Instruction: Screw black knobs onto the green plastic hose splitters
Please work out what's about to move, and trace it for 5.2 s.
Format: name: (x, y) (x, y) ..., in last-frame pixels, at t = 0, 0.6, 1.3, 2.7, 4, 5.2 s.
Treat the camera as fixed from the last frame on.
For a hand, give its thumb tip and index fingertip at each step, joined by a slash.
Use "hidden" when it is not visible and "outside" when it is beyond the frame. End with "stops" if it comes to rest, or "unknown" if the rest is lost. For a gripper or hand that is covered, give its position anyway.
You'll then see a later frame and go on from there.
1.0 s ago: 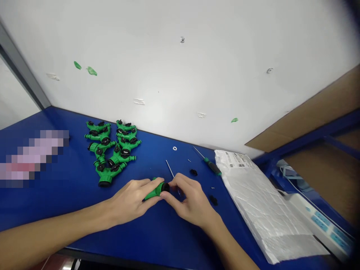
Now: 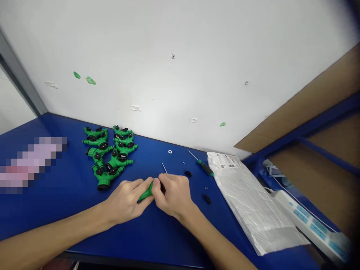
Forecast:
green Y-shaped hose splitter: (148, 192) (149, 189) (147, 194) (148, 179) (145, 180) (145, 185)
white ring washer: (170, 151) (170, 151) (170, 151) (170, 151) (170, 151) (152, 181)
left hand: (153, 193)/(157, 186) (155, 192)/(154, 192) (150, 193)/(153, 195) (152, 186)/(155, 171) (152, 183)/(155, 173) (151, 185)/(156, 176)
right hand: (158, 179)/(164, 193) (157, 178)/(162, 189) (153, 178)/(162, 193) (173, 167)/(176, 177) (179, 168)/(177, 165) (149, 179)/(151, 177)

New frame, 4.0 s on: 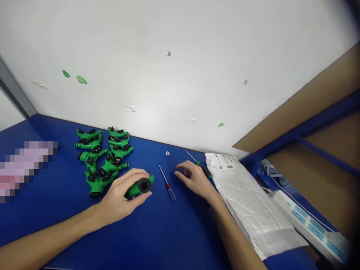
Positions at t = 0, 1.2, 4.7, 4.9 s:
white ring washer: (168, 153) (146, 187) (148, 190) (147, 192)
right hand: (176, 171)/(174, 167) (143, 186)/(146, 183) unknown

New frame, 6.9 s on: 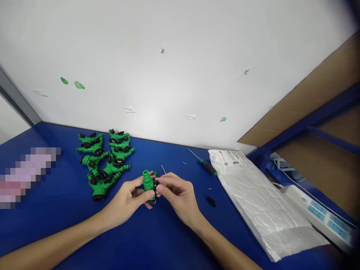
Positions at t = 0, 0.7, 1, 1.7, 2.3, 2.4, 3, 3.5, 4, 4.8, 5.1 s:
green Y-shaped hose splitter: (149, 187) (149, 189) (148, 186) (150, 190) (148, 187) (150, 188) (150, 188) (151, 190) (150, 189) (149, 189) (150, 195)
black plastic knob: (156, 187) (156, 189) (159, 183) (155, 187) (156, 188) (157, 189) (158, 188) (158, 189) (157, 186) (152, 181) (155, 187)
small metal screw: (184, 163) (184, 163) (184, 163) (184, 163) (184, 163) (184, 163) (184, 163) (184, 163) (184, 163) (177, 171) (159, 184)
left hand: (156, 191)/(161, 183) (156, 193)/(160, 189) (157, 187)/(161, 184) (157, 192)/(162, 185) (153, 193)/(159, 183) (153, 194)/(158, 183) (154, 194)/(157, 184) (157, 198)/(163, 193) (159, 195)/(163, 188) (153, 183)/(161, 184) (155, 188)/(160, 195)
right hand: (157, 188)/(155, 181) (156, 189)/(156, 192) (160, 185)/(156, 181) (158, 192)/(157, 182) (156, 194)/(156, 182) (156, 191)/(156, 182) (159, 191)/(159, 182) (157, 196)/(158, 189) (157, 191)/(155, 179) (176, 168)/(176, 171) (163, 186)/(162, 188)

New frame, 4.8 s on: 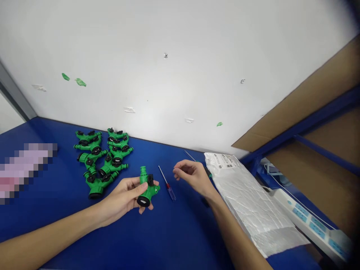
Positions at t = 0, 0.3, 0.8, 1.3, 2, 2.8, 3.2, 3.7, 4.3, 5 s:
green Y-shaped hose splitter: (147, 188) (148, 194) (148, 194) (146, 193) (145, 192) (146, 193) (143, 188) (138, 179) stops
black plastic knob: (151, 180) (153, 186) (155, 188) (152, 187) (151, 187) (153, 188) (149, 183) (144, 174) stops
small metal screw: (174, 172) (158, 183) (157, 186) (155, 187) (153, 191) (154, 190) (152, 183) (147, 173) stops
red and purple screwdriver: (167, 184) (167, 184) (167, 184) (167, 184) (167, 184) (167, 184) (167, 184) (175, 170) stops
left hand: (152, 182)/(159, 184) (153, 187)/(157, 194) (155, 190)/(158, 196) (153, 187)/(154, 185) (152, 190)/(151, 186) (153, 190)/(152, 187) (150, 183)/(149, 181) (144, 172)/(142, 165) (145, 172)/(142, 169) (145, 175)/(142, 172)
right hand: (174, 169)/(173, 172) (161, 185)/(160, 187) (160, 186)/(157, 190) (158, 187)/(156, 192) (156, 189)/(155, 195) (157, 189)/(155, 194) (171, 188)/(176, 189) (186, 168)/(185, 167) (186, 171)/(185, 169) (183, 173)/(177, 169)

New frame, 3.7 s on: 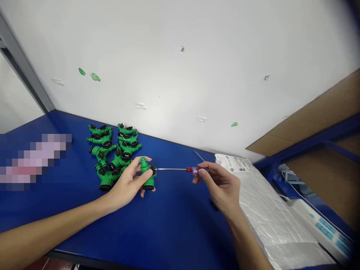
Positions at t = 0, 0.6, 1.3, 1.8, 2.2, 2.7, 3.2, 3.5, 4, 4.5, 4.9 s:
green Y-shaped hose splitter: (147, 175) (147, 176) (147, 176) (149, 180) (151, 184) (148, 179) (148, 180) (148, 181) (149, 183) (148, 179) (148, 177)
black plastic knob: (154, 171) (154, 172) (153, 173) (156, 177) (157, 182) (154, 175) (154, 177) (155, 178) (155, 179) (154, 176) (155, 174)
small metal screw: (156, 170) (156, 171) (156, 172) (157, 177) (160, 182) (156, 175) (155, 177) (157, 178) (157, 180) (156, 176) (156, 174)
red and purple screwdriver: (186, 170) (185, 171) (184, 171) (187, 177) (188, 179) (184, 176) stops
left hand: (154, 169)/(151, 162) (154, 169)/(151, 166) (154, 172)/(151, 168) (157, 177)/(154, 174) (158, 181)/(155, 178) (156, 174)/(152, 173) (157, 176)/(152, 176) (157, 176)/(153, 176) (157, 177)/(153, 176) (156, 176)/(152, 175) (155, 174)/(153, 171)
right hand: (198, 168)/(196, 167) (198, 171)/(196, 169) (194, 173)/(187, 168) (192, 174)/(192, 180) (197, 170)/(194, 175) (189, 176)/(188, 174) (188, 176)/(189, 182) (189, 176)/(190, 178) (191, 174)/(189, 177) (187, 178)/(185, 174) (188, 181)/(188, 177)

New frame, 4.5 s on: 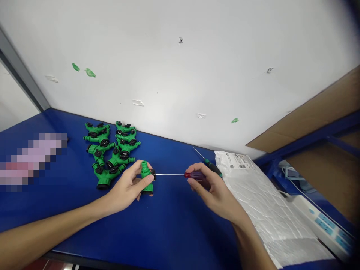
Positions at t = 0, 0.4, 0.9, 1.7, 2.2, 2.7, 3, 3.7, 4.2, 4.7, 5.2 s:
green Y-shaped hose splitter: (146, 178) (146, 176) (146, 176) (147, 178) (145, 177) (147, 179) (147, 179) (149, 175) (149, 175) (149, 180) (150, 187)
black plastic knob: (153, 175) (153, 173) (152, 173) (154, 175) (152, 173) (153, 175) (153, 175) (154, 171) (144, 175) (149, 184) (154, 195)
black plastic knob: hidden hidden hidden hidden hidden hidden hidden (216, 203) (217, 204) (168, 179) (159, 182)
small metal screw: (154, 175) (154, 173) (154, 173) (155, 175) (153, 174) (155, 176) (154, 176) (154, 171) (144, 175) hidden hidden
red and purple screwdriver: (183, 175) (186, 177) (184, 175) (188, 176) (185, 177) (190, 179) (193, 181) (199, 171) (171, 168) stops
left hand: (155, 174)/(151, 173) (153, 172)/(151, 169) (154, 173)/(152, 170) (155, 176)/(153, 172) (153, 173)/(151, 170) (155, 177)/(153, 173) (153, 176)/(151, 173) (156, 174)/(151, 169) (156, 180)/(148, 168) (159, 187)/(153, 162) (158, 196)/(154, 162)
right hand: (187, 177)/(185, 172) (187, 179)/(188, 175) (187, 177)/(186, 176) (188, 177)/(188, 177) (185, 179)/(185, 178) (184, 182)/(186, 181) (182, 177)/(184, 187) (190, 169)/(190, 175) (216, 209)/(217, 204) (164, 177)/(160, 173) (159, 178)/(161, 187)

